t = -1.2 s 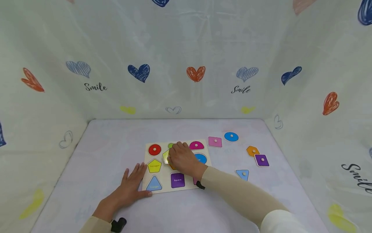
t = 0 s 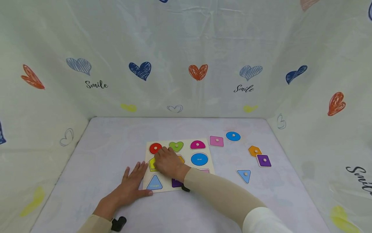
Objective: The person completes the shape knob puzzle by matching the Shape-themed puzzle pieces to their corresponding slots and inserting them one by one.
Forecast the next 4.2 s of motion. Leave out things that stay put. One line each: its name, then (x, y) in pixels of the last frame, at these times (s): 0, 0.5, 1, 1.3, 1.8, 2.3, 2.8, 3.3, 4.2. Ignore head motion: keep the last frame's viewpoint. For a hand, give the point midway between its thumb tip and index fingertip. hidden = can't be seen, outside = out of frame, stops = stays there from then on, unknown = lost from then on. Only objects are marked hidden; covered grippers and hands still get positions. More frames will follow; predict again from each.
right hand: (153, 162) (152, 163) (151, 163) (152, 163) (154, 163) (170, 157) (194, 148) (219, 144) (257, 150)

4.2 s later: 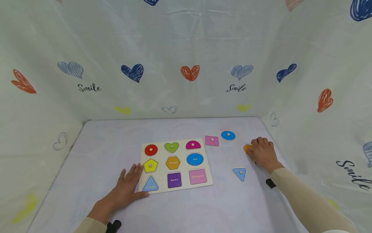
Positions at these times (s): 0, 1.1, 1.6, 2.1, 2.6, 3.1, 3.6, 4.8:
orange hexagon puzzle piece: (249, 150) (242, 148) (229, 146) (209, 149) (188, 153) (176, 160) (173, 163) (172, 163)
right hand: (252, 149) (245, 148) (230, 147) (210, 149) (189, 154) (178, 159) (173, 162) (172, 163)

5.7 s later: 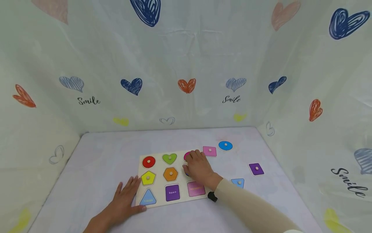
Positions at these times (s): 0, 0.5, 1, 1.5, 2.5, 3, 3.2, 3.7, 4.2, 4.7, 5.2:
blue oval puzzle piece: (226, 146) (226, 146) (226, 146) (226, 146) (226, 146) (227, 145) (227, 146) (225, 147) (216, 151) (209, 157) (201, 165)
right hand: (184, 165) (210, 152) (225, 144) (228, 146) (227, 147) (230, 146) (230, 146) (227, 148) (217, 152) (210, 157) (201, 164)

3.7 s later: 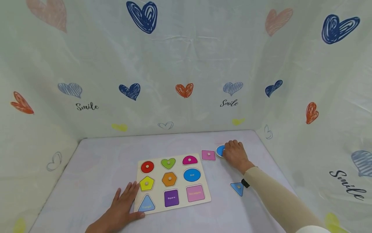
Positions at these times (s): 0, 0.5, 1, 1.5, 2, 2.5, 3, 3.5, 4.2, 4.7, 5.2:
blue oval puzzle piece: (223, 151) (214, 155) (208, 161) (199, 169) (194, 173) stops
right hand: (225, 152) (216, 155) (209, 161) (200, 168) (194, 173) (192, 174) (192, 174) (191, 174) (192, 174) (203, 173) (220, 177)

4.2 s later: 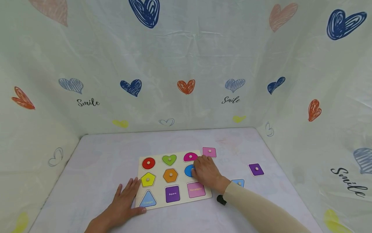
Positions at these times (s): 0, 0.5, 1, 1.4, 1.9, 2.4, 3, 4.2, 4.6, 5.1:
light blue triangle puzzle piece: (239, 183) (239, 183) (239, 183) (239, 183) (238, 184) (237, 182) (230, 177) (185, 179) (175, 182) (165, 188)
right hand: (193, 171) (204, 170) (221, 174) (237, 180) (240, 185) (239, 183) (232, 178) (186, 179) (177, 183) (165, 189)

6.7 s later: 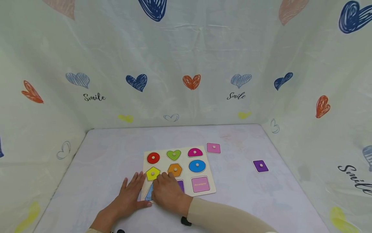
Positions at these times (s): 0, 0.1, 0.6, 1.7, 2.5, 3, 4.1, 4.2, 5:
purple square puzzle piece: (260, 166) (260, 166) (260, 166) (260, 166) (260, 166) (261, 166) (260, 165) (259, 164) (249, 159)
right hand: (151, 190) (150, 191) (149, 193) (179, 171) (239, 158) (264, 166) (263, 167) (262, 166) (253, 161)

